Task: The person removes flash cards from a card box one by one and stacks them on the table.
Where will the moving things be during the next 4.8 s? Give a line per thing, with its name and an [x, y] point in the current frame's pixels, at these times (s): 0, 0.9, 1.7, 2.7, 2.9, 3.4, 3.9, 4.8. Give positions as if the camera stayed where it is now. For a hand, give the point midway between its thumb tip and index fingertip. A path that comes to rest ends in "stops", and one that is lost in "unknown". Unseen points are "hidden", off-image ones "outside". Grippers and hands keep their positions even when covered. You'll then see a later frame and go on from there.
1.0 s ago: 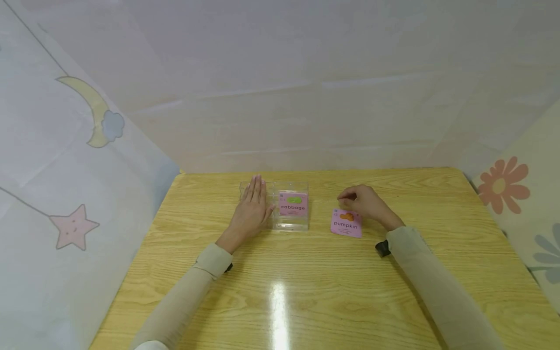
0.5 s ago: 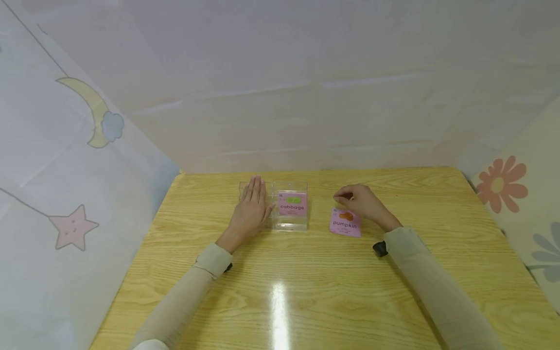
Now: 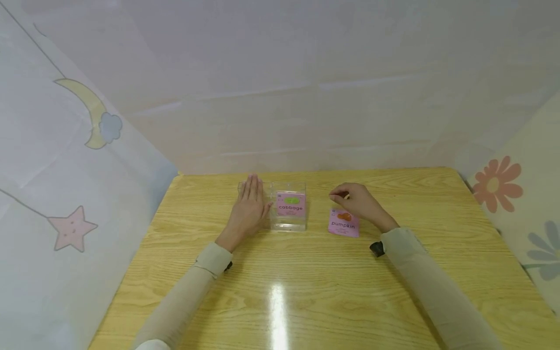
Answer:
right hand: [337, 197] [317, 192] [307, 197] [299, 196] [298, 197] [296, 201] [293, 205] [292, 205]

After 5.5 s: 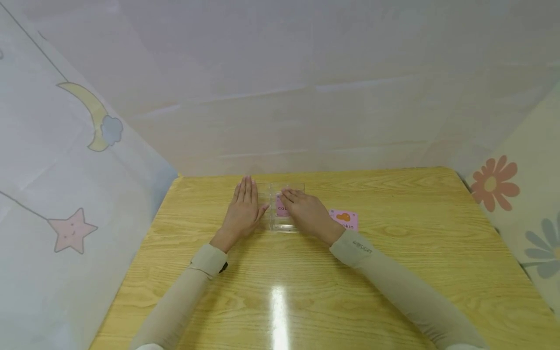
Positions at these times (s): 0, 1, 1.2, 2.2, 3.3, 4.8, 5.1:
pink cabbage flash card: [283, 207] [285, 207] [286, 207] [288, 205] [291, 201] [306, 204] [310, 208]
right hand: [290, 203] [289, 200] [288, 199] [289, 198] [296, 189] [315, 189] [319, 193]

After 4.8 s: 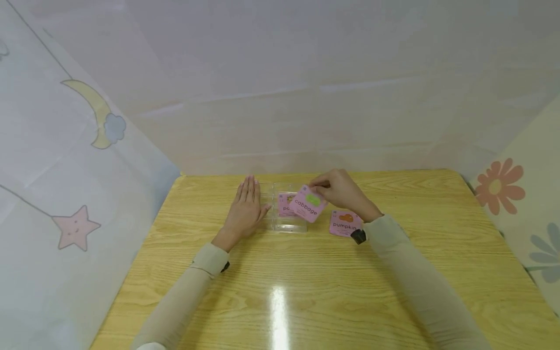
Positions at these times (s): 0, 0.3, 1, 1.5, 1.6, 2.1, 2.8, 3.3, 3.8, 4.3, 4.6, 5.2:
pink cabbage flash card: [308, 204] [313, 209] [331, 216] [340, 221] [341, 223] [343, 223] [346, 222] [344, 217] [342, 216] [339, 220] stops
right hand: [317, 189] [321, 194] [337, 198] [345, 204] [345, 205] [348, 206] [350, 206] [348, 208] [346, 206] [345, 203] [342, 201] [335, 198]

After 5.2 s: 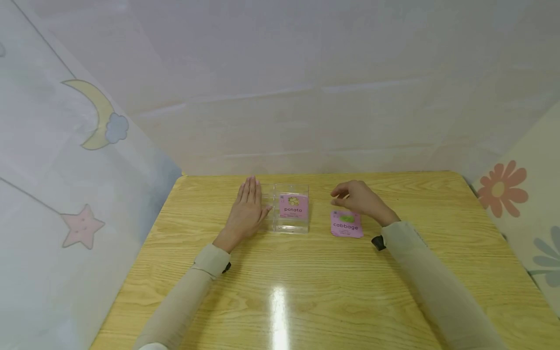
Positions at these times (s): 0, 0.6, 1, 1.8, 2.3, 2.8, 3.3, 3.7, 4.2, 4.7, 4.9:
right hand: [338, 200] [331, 198] [323, 200] [306, 206] [296, 207] [292, 205] stops

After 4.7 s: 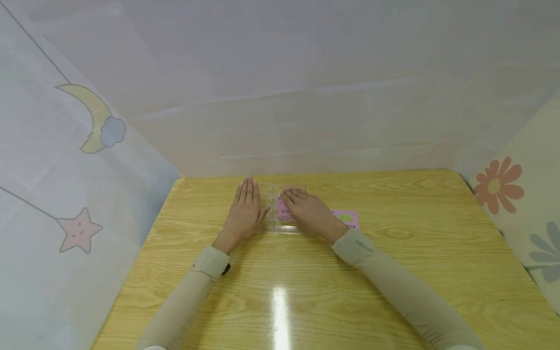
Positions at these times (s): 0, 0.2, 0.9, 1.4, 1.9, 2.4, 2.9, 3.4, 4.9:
pink potato flash card: [284, 209] [284, 209] [286, 208] [288, 209] [288, 209] [289, 205] [288, 203] [289, 199] [297, 201]
right hand: [292, 204] [292, 203] [289, 202] [289, 200] [289, 199] [290, 195] [290, 192] [293, 187] [307, 185]

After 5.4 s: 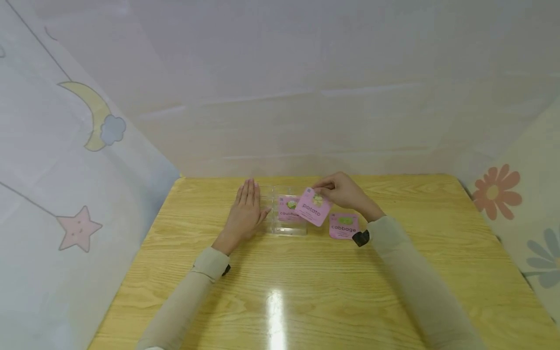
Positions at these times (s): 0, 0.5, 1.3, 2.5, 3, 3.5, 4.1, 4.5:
pink potato flash card: [312, 207] [326, 213] [342, 220] [344, 224] stops
right hand: [321, 191] [334, 196] [346, 204] [348, 210] [347, 209] [344, 211] [343, 205] [341, 200]

